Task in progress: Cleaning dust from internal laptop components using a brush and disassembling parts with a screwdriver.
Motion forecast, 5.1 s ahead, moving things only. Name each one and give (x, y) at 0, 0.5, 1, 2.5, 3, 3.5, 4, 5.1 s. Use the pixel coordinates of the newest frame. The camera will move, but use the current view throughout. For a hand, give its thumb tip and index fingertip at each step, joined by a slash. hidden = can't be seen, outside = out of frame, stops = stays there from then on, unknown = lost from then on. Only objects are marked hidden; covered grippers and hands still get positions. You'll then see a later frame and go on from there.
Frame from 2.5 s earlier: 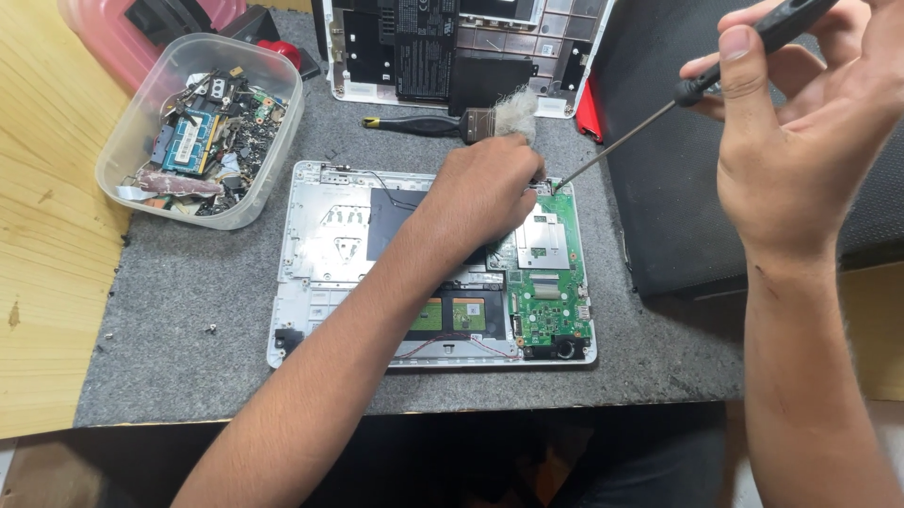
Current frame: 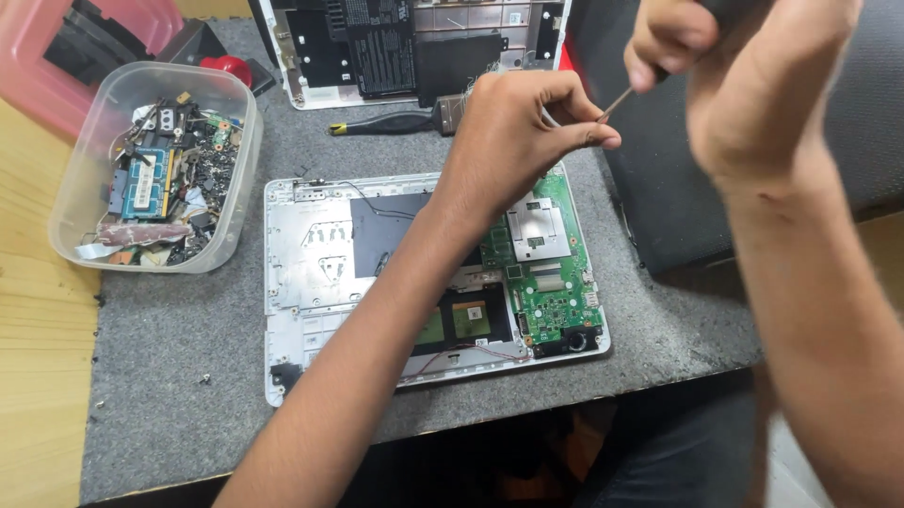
long black-handled screwdriver: (647, 79) (652, 48) (564, 36) (548, 57) (528, 27) (543, 45) (567, 90) (486, 32)
left hand: (626, 146)/(585, 136) (584, 141)/(616, 126) (541, 125)/(550, 119) (525, 133)/(544, 130) (531, 133)/(523, 112) (544, 107)/(553, 101) (554, 143)/(551, 126) (528, 131)/(486, 116)

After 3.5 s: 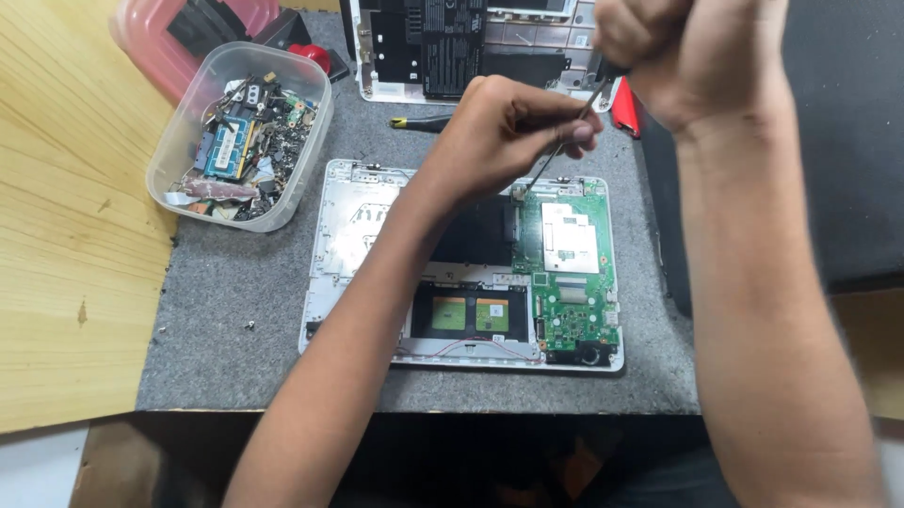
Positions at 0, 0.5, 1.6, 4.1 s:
long black-handled screwdriver: (606, 76) (621, 120) (555, 58) (606, 48)
left hand: (597, 132)/(607, 128) (602, 167)/(601, 150) (578, 151)/(542, 132) (590, 133)/(561, 134)

